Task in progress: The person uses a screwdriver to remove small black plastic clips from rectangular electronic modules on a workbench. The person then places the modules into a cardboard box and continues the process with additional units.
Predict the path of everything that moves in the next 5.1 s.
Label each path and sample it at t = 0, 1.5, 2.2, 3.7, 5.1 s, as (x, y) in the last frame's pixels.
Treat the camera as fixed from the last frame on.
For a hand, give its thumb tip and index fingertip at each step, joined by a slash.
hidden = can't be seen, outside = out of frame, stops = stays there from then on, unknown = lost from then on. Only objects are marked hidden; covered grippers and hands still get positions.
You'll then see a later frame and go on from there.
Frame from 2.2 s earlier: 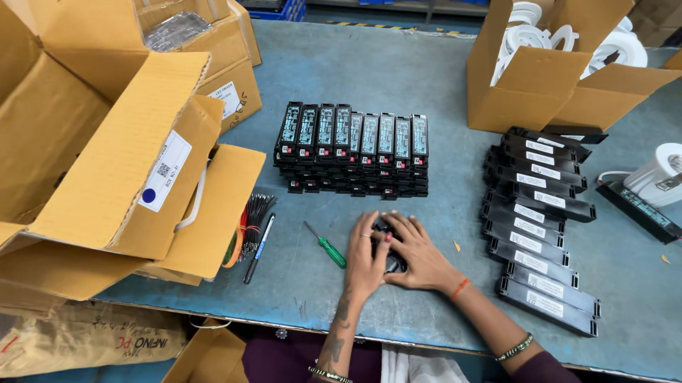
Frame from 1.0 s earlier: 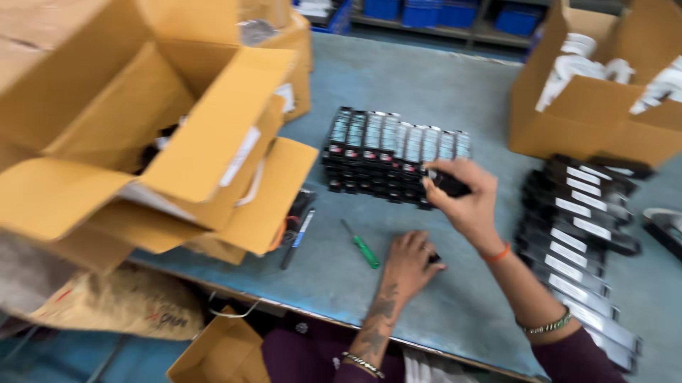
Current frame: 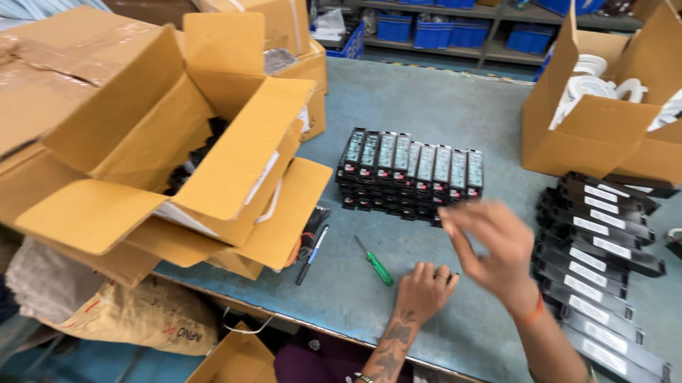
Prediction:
black LED driver module: (588, 310) (588, 310) (588, 310) (585, 299) (498, 276)
black LED driver module: (602, 336) (602, 336) (602, 336) (585, 321) (497, 297)
black LED driver module: (605, 360) (605, 360) (605, 360) (581, 336) (504, 320)
left hand: (457, 278)/(440, 278) (367, 189)/(369, 169) (576, 349)/(572, 302) (492, 286)/(487, 259) (502, 334)/(494, 254)
right hand: (446, 223)/(446, 215) (602, 327)/(619, 300) (603, 329)/(625, 296) (548, 341)/(575, 290) (496, 336)/(518, 261)

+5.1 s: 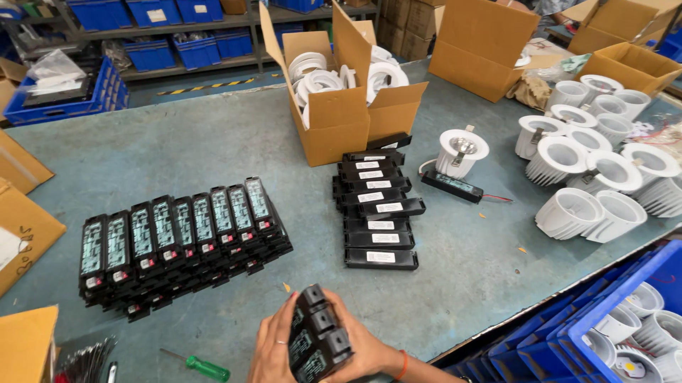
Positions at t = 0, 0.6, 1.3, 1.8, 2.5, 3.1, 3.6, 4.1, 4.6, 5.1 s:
green-handled screwdriver: (199, 365) (199, 365) (199, 365) (201, 346) (205, 310) (347, 347) (340, 322) (336, 318) (338, 327) (341, 336)
black LED driver module: (304, 314) (279, 318) (286, 312) (279, 316) stops
black LED driver module: (312, 335) (278, 341) (288, 334) (275, 339) stops
black LED driver module: (323, 360) (291, 362) (299, 353) (267, 369) stops
left hand: (333, 367)/(293, 292) outside/(288, 304) (302, 338)/(271, 298) (312, 330)/(285, 294) (299, 343)/(286, 310) (298, 325)/(291, 300) (297, 326)/(290, 307) (297, 322)/(290, 305) (297, 321)/(295, 297) (298, 324)/(294, 297)
right hand: outside/(316, 285) (313, 379)/(312, 290) (302, 308)/(302, 278) outside/(170, 373) (236, 353)/(216, 309) (358, 358)/(342, 344) (348, 333)/(334, 319) (346, 327)/(327, 315) (356, 315)/(322, 310) (366, 339)/(332, 338)

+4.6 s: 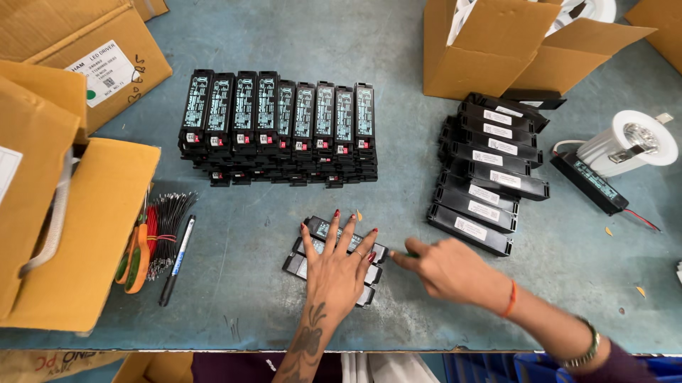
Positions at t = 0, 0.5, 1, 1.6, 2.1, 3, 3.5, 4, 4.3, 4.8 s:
green-handled screwdriver: (406, 275) (406, 284) (403, 282) hidden hidden (398, 277) (409, 268) (411, 277) (413, 283) (404, 301)
black LED driver module: (339, 261) (339, 261) (339, 261) (310, 247) (339, 267) stops
left hand: (371, 254)/(374, 231) (369, 256)/(374, 230) (369, 257)/(375, 230) (370, 253)/(375, 229) (339, 241)/(341, 210) (347, 248)/(337, 220) (363, 248)/(343, 222) stops
right hand: (429, 273)/(395, 253) (433, 300)/(399, 284) (427, 297)/(400, 281) (399, 284)/(369, 268) (401, 285)/(374, 271) (419, 293)/(397, 276) (421, 281)/(392, 267) (425, 265)/(389, 259) (449, 296)/(405, 280) (418, 317)/(386, 299)

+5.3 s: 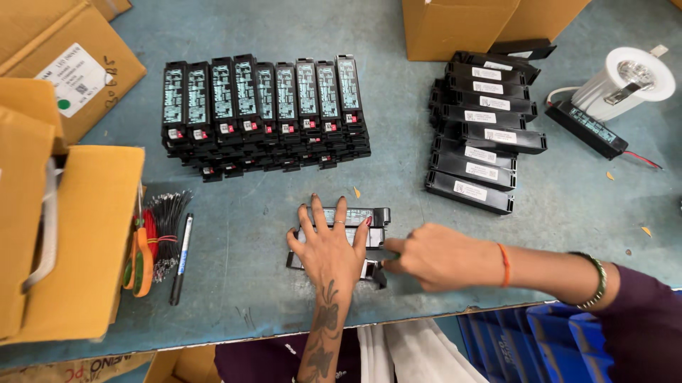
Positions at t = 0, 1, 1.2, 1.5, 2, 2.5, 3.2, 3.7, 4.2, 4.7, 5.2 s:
green-handled screwdriver: (408, 254) (405, 220) (366, 253) (367, 252) (373, 254) (404, 248) (444, 241) (406, 267) (396, 251) (449, 269) (447, 271)
black LED driver module: (350, 216) (350, 216) (350, 216) (350, 216) (350, 216) (350, 216) (340, 225) (308, 267) (336, 269) (336, 269) (331, 272)
black LED driver module: (343, 236) (343, 236) (343, 236) (343, 236) (343, 236) (343, 236) (348, 247) (328, 259) (344, 250) stops
black LED driver module: (335, 265) (335, 265) (335, 265) (335, 265) (335, 265) (335, 265) (348, 267) (353, 257) (354, 231) stops
small black plastic clip: (378, 277) (411, 210) (416, 198) stops
small black plastic clip: (376, 237) (376, 237) (380, 235) (385, 232) (394, 228) (402, 223) (399, 203) stops
left hand: (364, 223)/(340, 199) (360, 228)/(339, 207) (351, 226)/(339, 207) (349, 225)/(340, 206) (352, 225)/(341, 208) (353, 226)/(342, 208) (355, 282)/(346, 210) (275, 265)/(288, 201) (328, 279)/(345, 215) (326, 277)/(344, 216) (322, 278)/(344, 223)
right hand: (421, 271)/(389, 265) (399, 225)/(394, 205) (384, 252)/(369, 244) (372, 264)/(365, 247) (378, 266)/(371, 247) (401, 235)/(398, 220) (434, 248)/(427, 221) (392, 272)/(389, 247) (386, 259)/(385, 231) (442, 272)/(444, 253) (441, 271)/(442, 255)

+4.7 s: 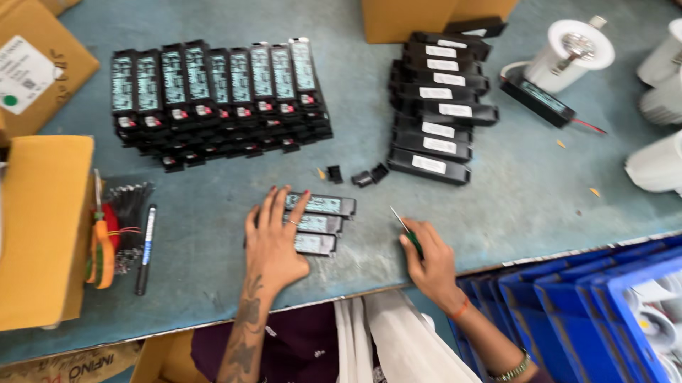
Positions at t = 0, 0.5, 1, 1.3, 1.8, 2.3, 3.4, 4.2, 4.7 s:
green-handled screwdriver: (410, 235) (408, 236) (408, 233) (408, 238) (406, 245) (403, 243) (405, 243) (399, 245) (397, 253)
left hand: (294, 253)/(306, 193) (290, 255)/(307, 199) (295, 253)/(305, 208) (309, 243)/(305, 207) (312, 244)/(296, 213) (313, 243)/(298, 211) (198, 320)/(183, 307) (252, 320)/(234, 301) (169, 338)/(146, 325)
right hand: (405, 239)/(405, 221) (402, 237)/(403, 222) (403, 235)/(402, 219) (402, 240)/(401, 224) (400, 246)/(399, 231) (400, 246)/(398, 231) (401, 246)/(399, 230) (399, 255)/(395, 236) (395, 258)/(391, 241)

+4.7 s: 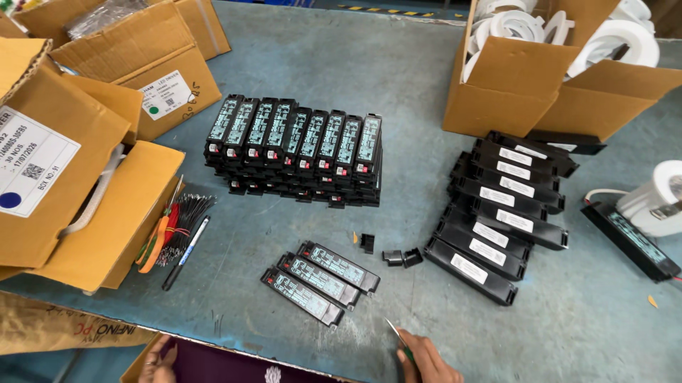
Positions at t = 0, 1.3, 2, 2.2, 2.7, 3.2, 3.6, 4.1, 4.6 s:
green-handled screwdriver: (405, 348) (436, 338) (431, 348) (430, 361) (436, 332) (399, 311) (388, 290) (386, 301) (384, 301)
left hand: (174, 337)/(163, 317) (208, 336)/(205, 325) (212, 342)/(204, 333) (218, 325)/(209, 316) (276, 303)/(276, 285) (357, 281)/(356, 259) (330, 268)/(324, 241) (340, 270)/(326, 241) (352, 273)/(334, 246)
right hand: (401, 353)/(402, 332) (424, 342)/(425, 325) (423, 347)/(423, 331) (410, 346)/(417, 327) (425, 327)/(425, 319) (400, 327)/(400, 303) (380, 293)/(383, 281) (380, 302)/(381, 286) (394, 319)/(385, 297)

